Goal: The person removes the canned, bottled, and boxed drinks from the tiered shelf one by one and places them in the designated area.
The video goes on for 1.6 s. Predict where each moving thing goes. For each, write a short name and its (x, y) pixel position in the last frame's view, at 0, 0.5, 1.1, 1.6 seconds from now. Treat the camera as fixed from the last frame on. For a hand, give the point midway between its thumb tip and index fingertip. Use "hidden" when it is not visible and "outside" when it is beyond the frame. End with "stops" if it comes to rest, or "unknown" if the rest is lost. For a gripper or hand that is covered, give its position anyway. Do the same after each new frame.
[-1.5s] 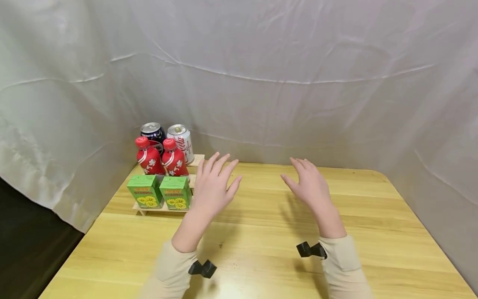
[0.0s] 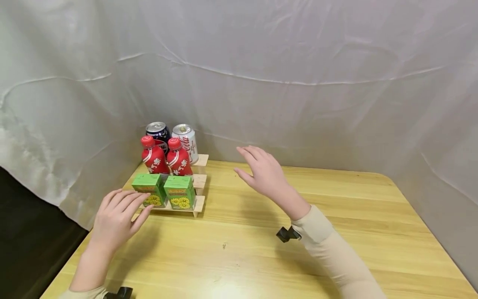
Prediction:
left hand: (151, 200) (140, 204) (148, 212) (150, 216)
right hand: (238, 159) (225, 145) (209, 133) (196, 128)

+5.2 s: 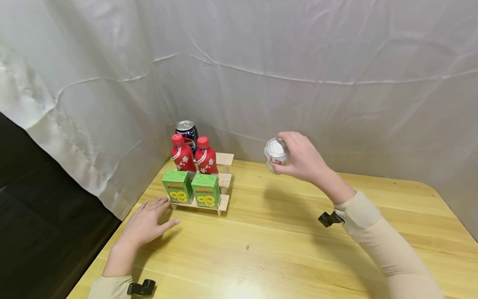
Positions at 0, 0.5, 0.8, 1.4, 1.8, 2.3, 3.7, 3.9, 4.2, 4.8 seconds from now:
silver Coca-Cola can: (276, 154) (300, 165) (317, 172) (352, 179) (372, 183) (384, 188) (392, 195) stops
right hand: (277, 152) (303, 163) (320, 170) (353, 177) (373, 182) (386, 186) (395, 186) (394, 185) (396, 184) (392, 179)

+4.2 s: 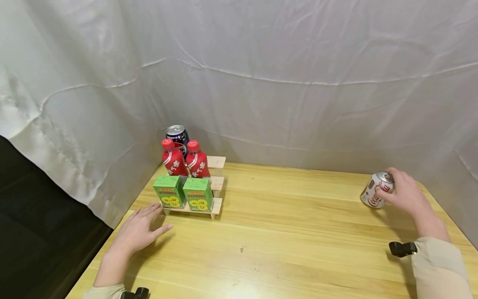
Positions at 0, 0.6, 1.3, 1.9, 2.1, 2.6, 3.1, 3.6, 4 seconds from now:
right hand: (384, 180) (380, 175) (351, 171) (319, 172) (309, 171) (284, 167) (259, 157) (235, 147) (217, 137)

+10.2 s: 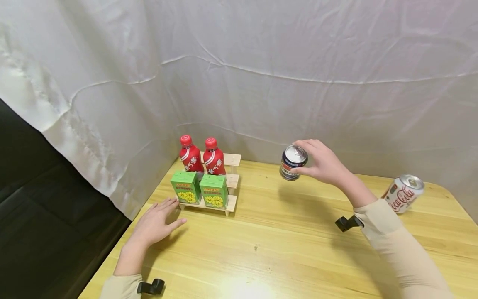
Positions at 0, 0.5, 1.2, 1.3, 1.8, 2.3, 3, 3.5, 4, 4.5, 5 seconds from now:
dark blue Pepsi can: (293, 163) (310, 171) (333, 177) (336, 178) (349, 181) (355, 188) (357, 190) (356, 189) stops
right hand: (295, 158) (312, 167) (335, 174) (338, 175) (351, 179) (357, 183) (358, 185) (358, 183) (356, 182) (354, 180) (352, 177)

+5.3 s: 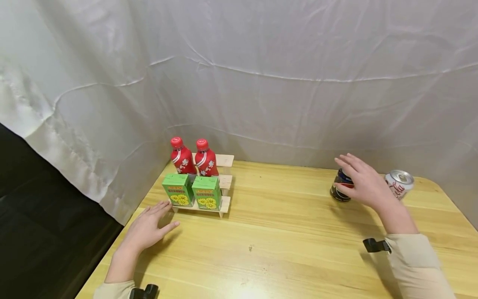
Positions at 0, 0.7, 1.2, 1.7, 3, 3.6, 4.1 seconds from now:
right hand: (336, 173) (296, 168) (267, 166) (244, 164) (207, 158) (205, 161) (203, 161)

